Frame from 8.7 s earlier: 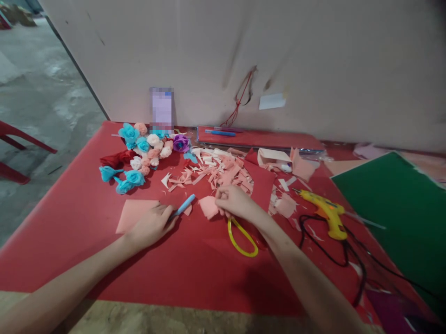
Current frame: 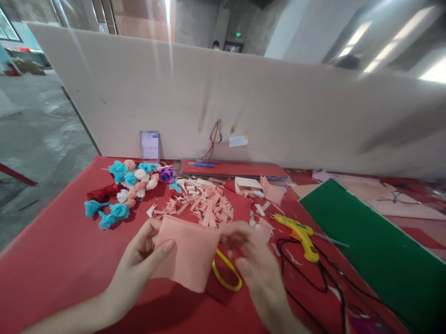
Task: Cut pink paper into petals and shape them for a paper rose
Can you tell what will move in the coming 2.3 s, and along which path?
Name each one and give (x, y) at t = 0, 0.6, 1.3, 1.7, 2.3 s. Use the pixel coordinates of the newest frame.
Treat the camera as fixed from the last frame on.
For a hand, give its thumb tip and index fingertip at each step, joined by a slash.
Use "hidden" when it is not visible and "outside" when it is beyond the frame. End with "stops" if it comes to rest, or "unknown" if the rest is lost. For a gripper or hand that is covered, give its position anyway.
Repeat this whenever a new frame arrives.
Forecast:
pink paper square: (187, 252) (200, 248) (200, 234) (203, 274) (198, 246)
left hand: (174, 238)/(167, 242) (186, 234)/(181, 237) (186, 237)/(186, 212) (187, 241)/(191, 247) (195, 245)/(191, 260)

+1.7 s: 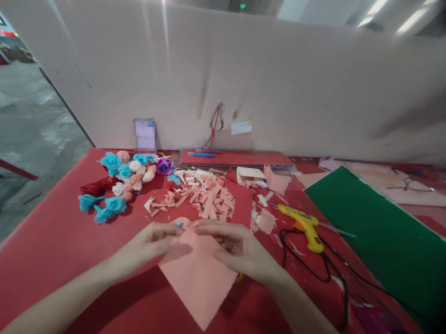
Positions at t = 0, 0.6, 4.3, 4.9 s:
yellow-handled scissors: (239, 277) (239, 277) (218, 244) (218, 249)
pink paper square: (199, 274) (195, 242) (186, 200) (188, 205)
left hand: (183, 237)/(187, 243) (191, 242)/(187, 256) (187, 203)/(184, 229) (189, 207)/(182, 231)
right hand: (214, 253)/(195, 232) (205, 232)/(203, 233) (204, 234)/(198, 244) (199, 240)/(197, 249)

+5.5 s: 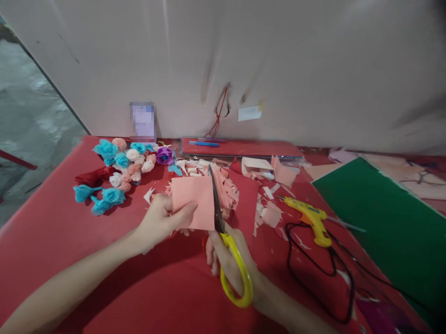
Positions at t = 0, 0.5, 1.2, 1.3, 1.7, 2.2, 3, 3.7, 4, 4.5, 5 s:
yellow-handled scissors: (225, 238) (223, 245) (245, 228) (246, 231) (253, 237) (253, 246) (223, 254) stops
pink paper square: (194, 202) (173, 179) (196, 206) (202, 216) (207, 215) (205, 223) (175, 184) (178, 188) (173, 183) (184, 191) (180, 189)
left hand: (197, 204)/(189, 230) (177, 184)/(177, 211) (197, 208)/(198, 227) (202, 216)/(201, 236) (206, 231)/(210, 204) (209, 242)/(216, 206) (185, 204)/(176, 165) (186, 207)/(177, 169) (186, 204)/(175, 165) (191, 210)/(187, 171) (189, 208)/(184, 169)
right hand: (205, 224)/(205, 246) (204, 235)/(200, 236) (217, 217)/(216, 235) (217, 219)/(216, 236) (225, 218)/(220, 221) (221, 227)/(220, 230) (205, 243)/(201, 239) (208, 238)/(204, 247) (208, 242)/(203, 239) (208, 246)/(204, 242) (208, 244)/(204, 243)

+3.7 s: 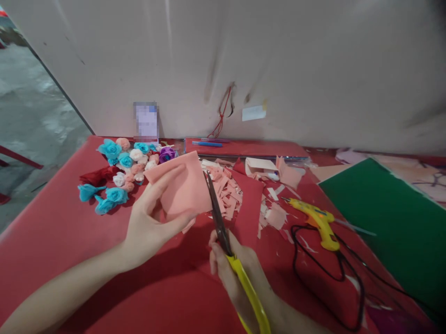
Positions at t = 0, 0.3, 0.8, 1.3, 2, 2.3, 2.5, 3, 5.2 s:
pink paper square: (182, 187) (177, 182) (188, 191) (184, 189) (187, 192) (191, 196) (192, 198) (194, 198) (200, 205)
left hand: (190, 207)/(181, 169) (190, 204)/(179, 164) (195, 211)/(191, 171) (192, 209)/(188, 169) (196, 211)/(190, 171) (197, 218)/(194, 177) (198, 221)/(196, 179) (198, 219)/(198, 178) (204, 227)/(205, 187)

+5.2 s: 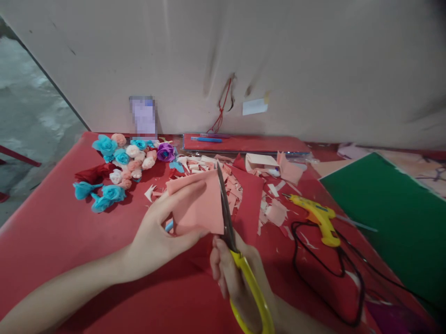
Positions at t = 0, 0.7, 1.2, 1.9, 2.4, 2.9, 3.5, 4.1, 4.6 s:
yellow-handled scissors: hidden (238, 249) (239, 246) (271, 231) (277, 244) (239, 248) (235, 249) (238, 247) (238, 241)
pink paper square: (198, 203) (200, 206) (192, 198) (201, 212) (207, 225) (190, 203) (191, 205) (192, 205) (176, 190)
left hand: (202, 226)/(204, 185) (206, 231)/(210, 187) (197, 219)/(197, 177) (206, 238)/(206, 190) (214, 245)/(223, 219) (197, 223)/(197, 184) (200, 224)/(198, 186) (202, 224)/(200, 187) (191, 211)/(182, 167)

